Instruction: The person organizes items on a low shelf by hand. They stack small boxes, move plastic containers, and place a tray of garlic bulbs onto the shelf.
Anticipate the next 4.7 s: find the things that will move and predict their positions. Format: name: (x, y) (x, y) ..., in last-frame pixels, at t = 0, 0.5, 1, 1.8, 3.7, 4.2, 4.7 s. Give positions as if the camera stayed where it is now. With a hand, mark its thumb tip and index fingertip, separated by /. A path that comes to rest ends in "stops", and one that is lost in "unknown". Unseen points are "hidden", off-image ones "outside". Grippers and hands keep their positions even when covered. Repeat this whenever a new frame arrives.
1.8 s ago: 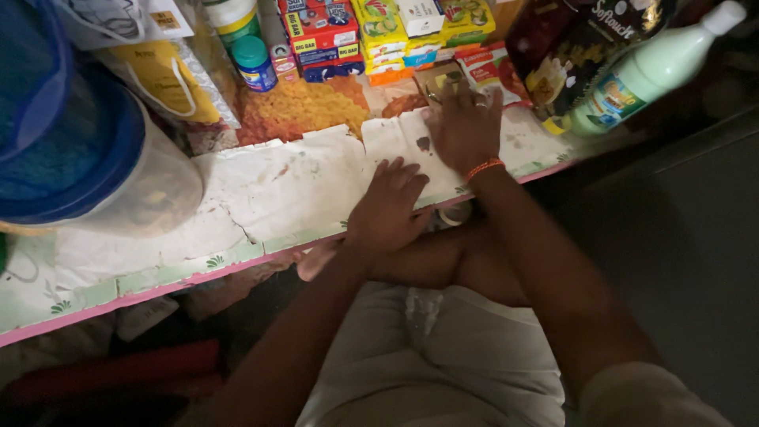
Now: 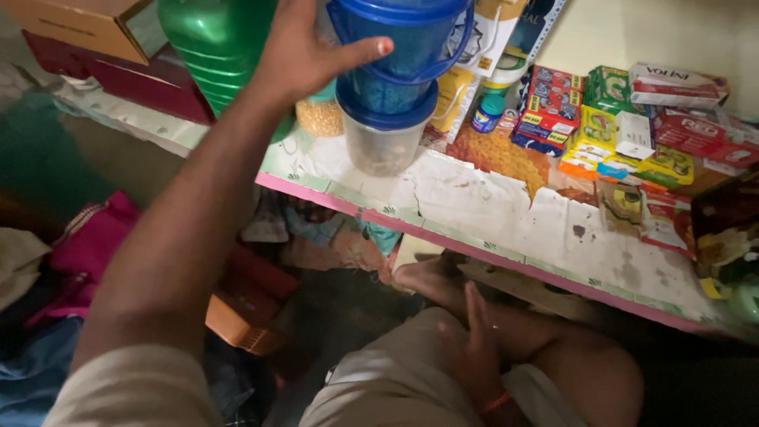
blue lidded plastic bucket: (395, 47) (403, 60) (436, 95) (487, 152) (475, 148) stops
white and gold Classic Dome box: (490, 33) (490, 33) (490, 33) (490, 33) (494, 67) hidden hidden
left hand: (376, 53)/outside (408, 35)/(398, 23) unknown
right hand: (442, 324)/(471, 286) (444, 325)/(466, 288) (468, 306)/(503, 269) (469, 200)/(543, 163) (486, 221)/(516, 198) (487, 224)/(508, 202) (491, 219)/(507, 203)

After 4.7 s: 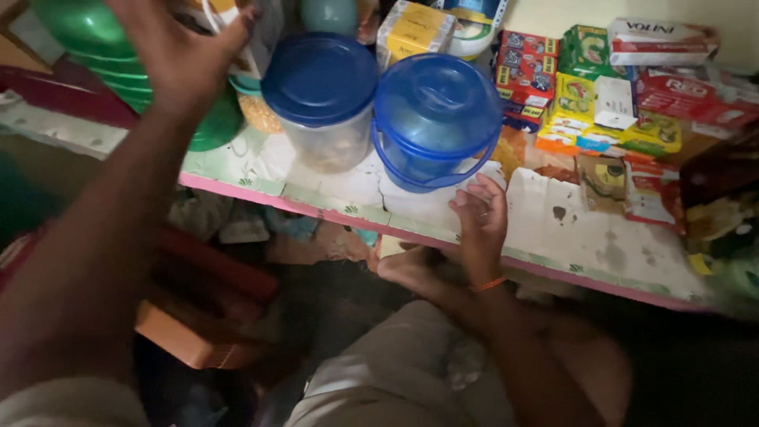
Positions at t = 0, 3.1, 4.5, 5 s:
right hand: (461, 196)/(477, 177) (420, 179)/(482, 121) (524, 106)/(556, 72) (438, 42)/outside

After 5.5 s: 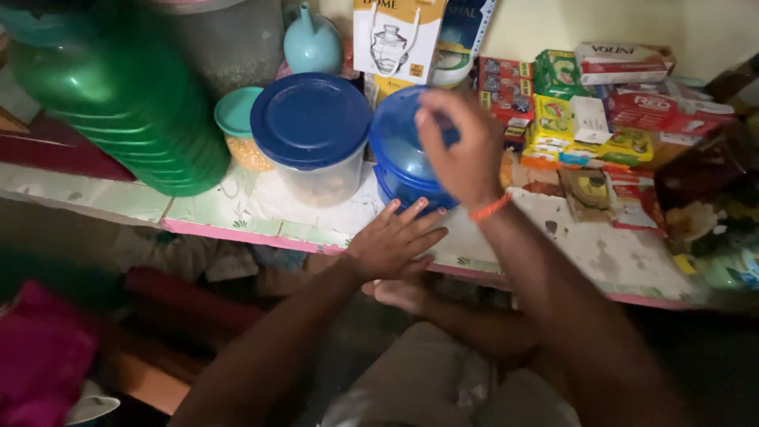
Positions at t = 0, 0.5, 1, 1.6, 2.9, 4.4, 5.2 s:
cream tray of garlic bulbs: hidden outside outside hidden outside hidden (544, 231)
left hand: (430, 260)/(443, 231) (369, 311)/(360, 261) (213, 375)/(156, 338) (457, 364)/(457, 311) outside unknown
right hand: (417, 118)/(421, 98) (362, 329)/(369, 275) (306, 404)/(287, 341) (456, 354)/(486, 309) (274, 356)/(253, 319) (393, 348)/(375, 297) (627, 279)/(629, 251)

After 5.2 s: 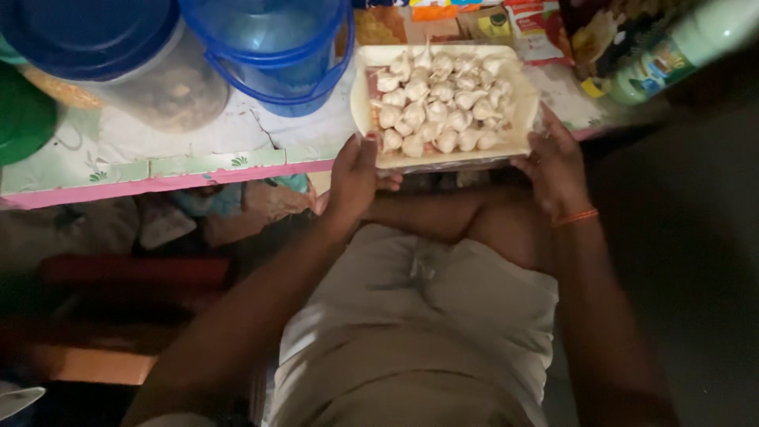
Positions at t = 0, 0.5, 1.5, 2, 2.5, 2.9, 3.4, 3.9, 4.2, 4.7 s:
blue lidded plastic bucket: (273, 47) (273, 47) (282, 20) outside outside outside stops
cream tray of garlic bulbs: (442, 104) (428, 83) (420, 87) (420, 87) (420, 87) (420, 87) (432, 91) (406, 80) (345, 71) (363, 77)
left hand: (371, 139)/(383, 144) (353, 123)/(363, 121) (247, 36)/(218, 42) (259, 59)/(206, 49) outside outside (336, 123)/(332, 120) (326, 107)/(316, 85) (265, 97)/(254, 64) (277, 96)/(259, 58)
right hand: (532, 138)/(534, 107) (513, 105)/(515, 75) (396, 101)/(424, 25) (295, 80)/outside outside unknown

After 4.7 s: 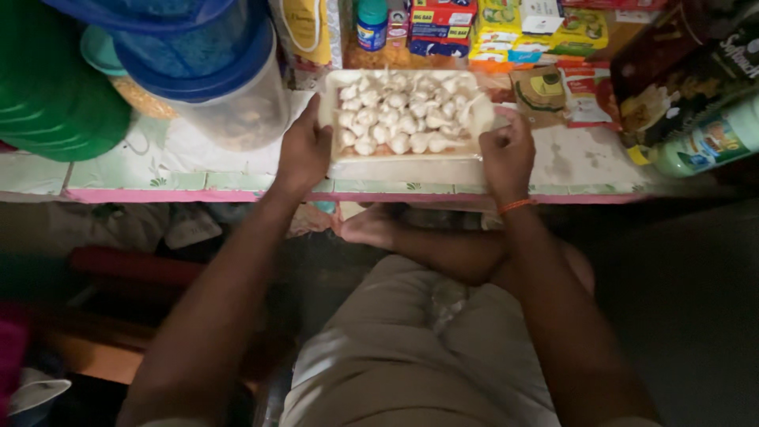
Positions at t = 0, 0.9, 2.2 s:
cream tray of garlic bulbs: (406, 115) (417, 105) (416, 104)
left hand: (326, 128)/(314, 93) (345, 116)/(338, 76) (347, 69)/(330, 22)
right hand: (486, 134)/(494, 113) (494, 136)/(506, 98) (487, 127)/(509, 94)

